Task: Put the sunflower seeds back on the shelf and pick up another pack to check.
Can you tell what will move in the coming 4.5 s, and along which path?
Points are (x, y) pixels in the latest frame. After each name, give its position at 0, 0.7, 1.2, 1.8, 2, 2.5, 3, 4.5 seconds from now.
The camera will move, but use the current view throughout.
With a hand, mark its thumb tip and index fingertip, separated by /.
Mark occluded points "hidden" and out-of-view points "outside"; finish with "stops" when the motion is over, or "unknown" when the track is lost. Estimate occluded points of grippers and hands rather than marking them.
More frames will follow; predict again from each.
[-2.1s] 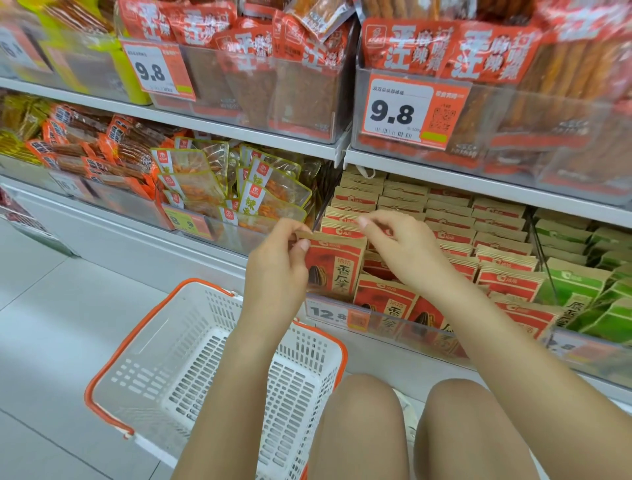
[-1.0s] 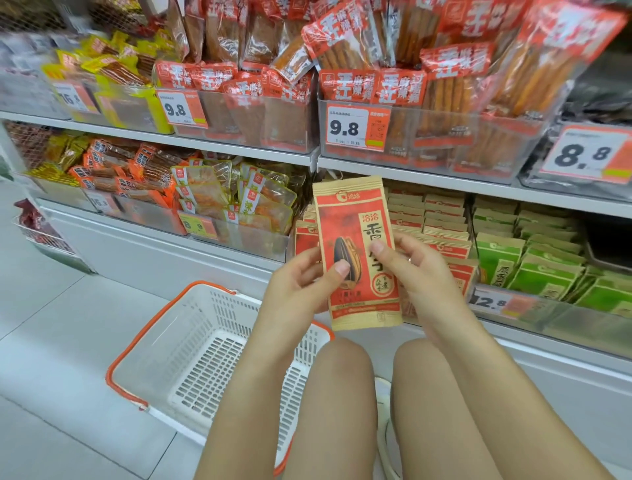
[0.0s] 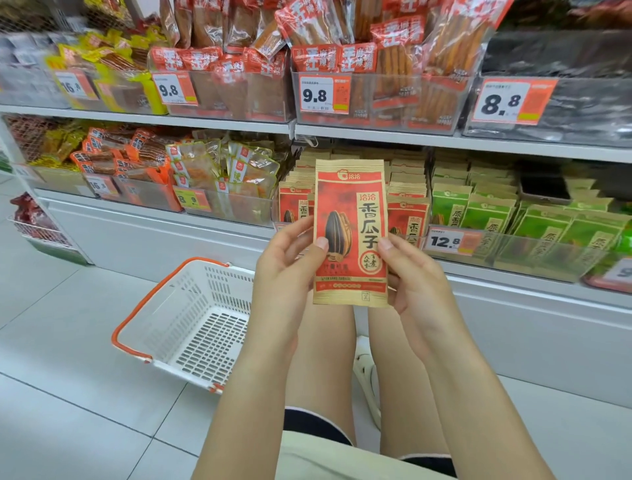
red and tan sunflower seed pack: (351, 233) (342, 243) (349, 253) (324, 245) (308, 245) (312, 251) (309, 252) (353, 257)
left hand: (323, 241)/(321, 218) (363, 253)/(358, 239) (351, 264)/(364, 259) (334, 250)/(339, 253) (316, 252)/(326, 258) (316, 256)/(328, 262) (314, 258)/(332, 272) (358, 297)/(351, 258)
right hand: (376, 242)/(360, 230) (354, 255)/(347, 225) (361, 191)/(354, 206) (366, 245)/(349, 255) (344, 287)/(337, 292) (346, 281)/(339, 290) (345, 283)/(335, 293) (371, 271)/(370, 260)

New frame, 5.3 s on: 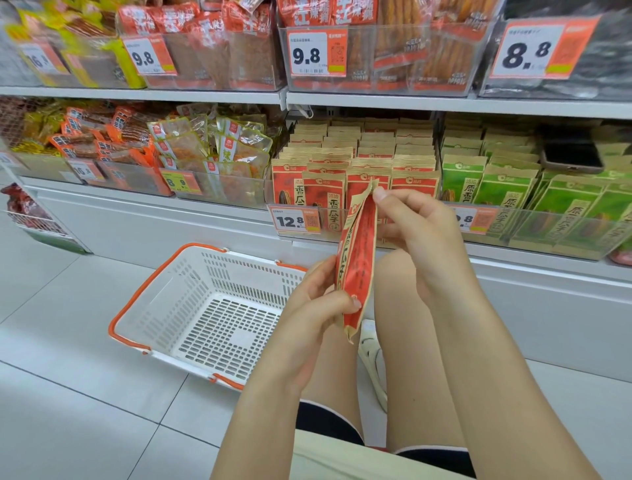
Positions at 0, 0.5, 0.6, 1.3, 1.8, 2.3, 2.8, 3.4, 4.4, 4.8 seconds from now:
red and tan sunflower seed pack: (359, 257) (335, 236) (322, 234) (320, 223) (326, 213) (279, 123) (287, 164) (288, 187) stops
left hand: (356, 309)/(365, 261) (348, 272)/(347, 244) (338, 265)/(334, 244) (333, 254)/(336, 244) (295, 216)/(325, 221) (264, 142)/(264, 119) (274, 173)/(275, 167) (271, 177)/(285, 176) (362, 138)/(349, 128) (353, 143)/(338, 150)
right hand: (377, 192)/(367, 197) (363, 227)/(352, 228) (351, 255)/(346, 255) (348, 270)/(344, 271) (354, 179)/(348, 176) (291, 93)/(290, 98) (294, 140)/(298, 148) (282, 169)/(287, 173) (356, 147)/(358, 135) (358, 135)/(360, 130)

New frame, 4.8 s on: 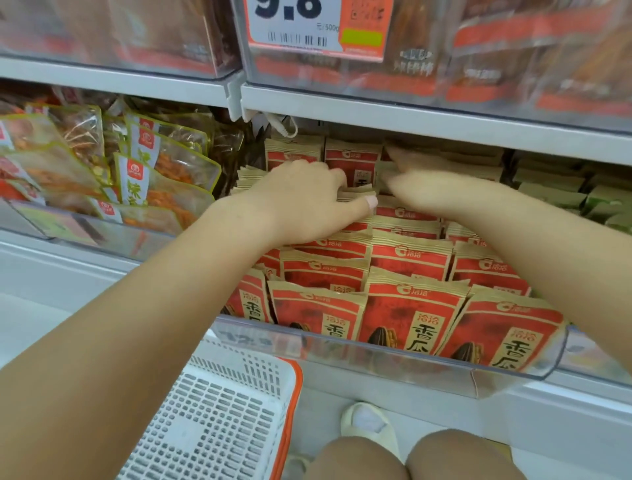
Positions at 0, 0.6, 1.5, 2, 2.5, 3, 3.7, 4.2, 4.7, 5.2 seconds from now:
red and tan sunflower seed pack: (353, 164) (343, 177) (340, 182) (349, 171) (524, 404) hidden outside outside outside outside
left hand: (376, 196)/(341, 195) (349, 180)/(330, 179) (352, 184)/(336, 174) (291, 191)/(293, 162) (447, 366)/(440, 274) unknown
right hand: (377, 167)/(377, 156) (382, 183)/(347, 175) (350, 185)/(348, 199) (396, 207)/(382, 161) unknown

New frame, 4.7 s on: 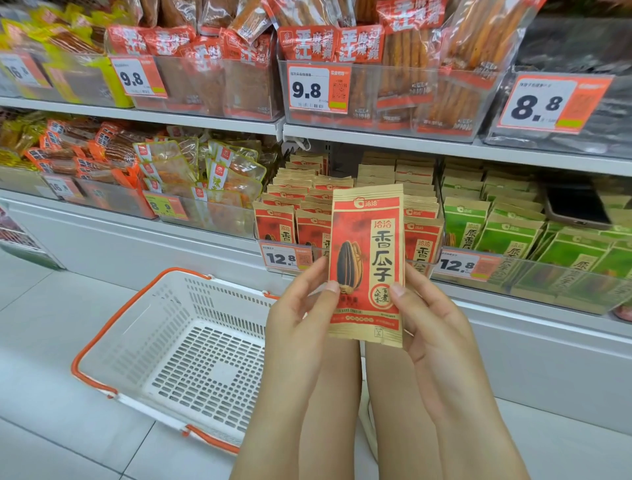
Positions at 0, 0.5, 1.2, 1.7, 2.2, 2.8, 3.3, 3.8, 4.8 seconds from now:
red and tan sunflower seed pack: (366, 265) (350, 267) (362, 277) (301, 254) (307, 256) (287, 269) (344, 263) (361, 265) (383, 287)
left hand: (343, 285)/(338, 256) (362, 293)/(373, 275) (369, 298)/(375, 275) (325, 270)/(325, 261) (331, 274)/(327, 257) (311, 271)/(326, 258) (333, 282)/(343, 253) (342, 286)/(352, 257) (376, 301)/(355, 266)
right hand: (393, 288)/(384, 256) (381, 249)/(363, 240) (372, 206)/(369, 226) (348, 287)/(344, 301) (353, 292)/(348, 310) (335, 308)/(324, 293) (388, 281)/(377, 261) (391, 278)/(375, 266) (384, 282)/(388, 279)

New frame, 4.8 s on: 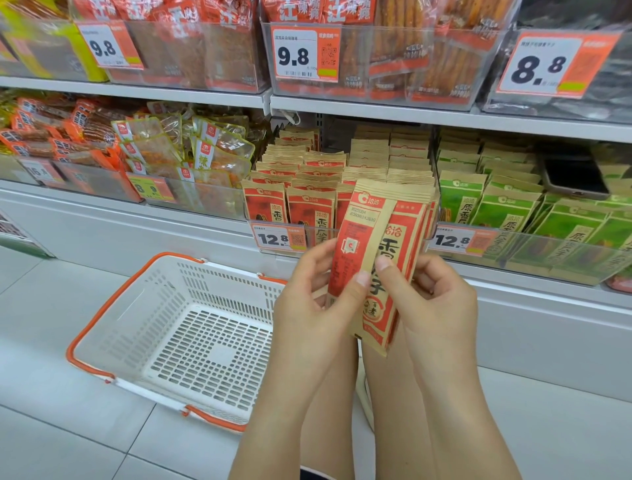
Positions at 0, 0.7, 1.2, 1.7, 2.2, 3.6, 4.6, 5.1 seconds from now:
red and tan sunflower seed pack: (377, 262) (375, 266) (374, 278) (374, 282) (348, 265) (347, 265) (381, 87) (354, 114)
left hand: (371, 277)/(348, 242) (393, 296)/(344, 234) (372, 303)/(363, 261) (368, 304)/(369, 265) (353, 280)/(349, 249) (311, 264)/(352, 258) (314, 142)/(311, 125) (348, 154)/(334, 155)
right hand: (378, 258)/(383, 254) (387, 252)/(371, 250) (390, 216)/(385, 217) (393, 223)/(384, 225) (360, 259)/(360, 240) (384, 268)/(374, 260) (422, 65)/(405, 81) (374, 121)/(365, 104)

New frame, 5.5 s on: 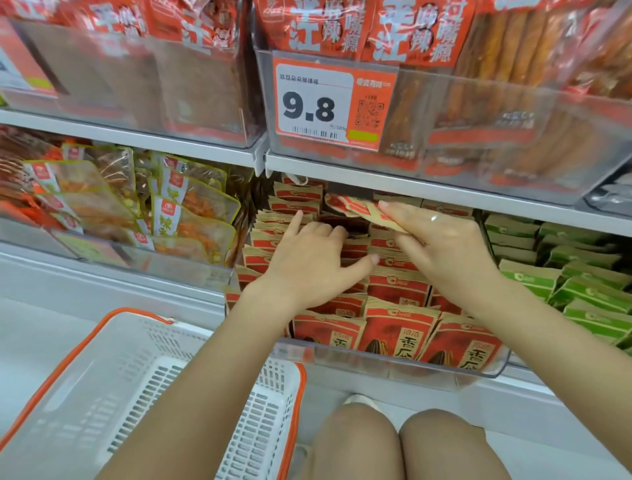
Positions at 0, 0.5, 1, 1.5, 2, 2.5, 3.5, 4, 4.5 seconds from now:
red and tan sunflower seed pack: (367, 212) (351, 205) (347, 217) (342, 217) (345, 211) (350, 199) (346, 204) (349, 199) (349, 199)
red and tan sunflower seed pack: hidden hidden hidden hidden hidden hidden hidden (338, 213) (351, 225)
left hand: (375, 253)/(346, 236) (374, 251)/(347, 232) (372, 251)/(344, 231) (372, 251)/(343, 235) (371, 250)/(345, 232) (371, 250)/(347, 233) (371, 250)/(347, 230) (371, 250)/(349, 229) (349, 258)/(345, 237)
right hand: (394, 230)/(378, 203) (373, 200)/(375, 197) (379, 214)/(377, 222) (376, 218)/(372, 222) (369, 205)/(376, 214) (366, 207)/(371, 212) (360, 193)/(363, 174) (344, 209)/(358, 209) (361, 219)/(372, 225)

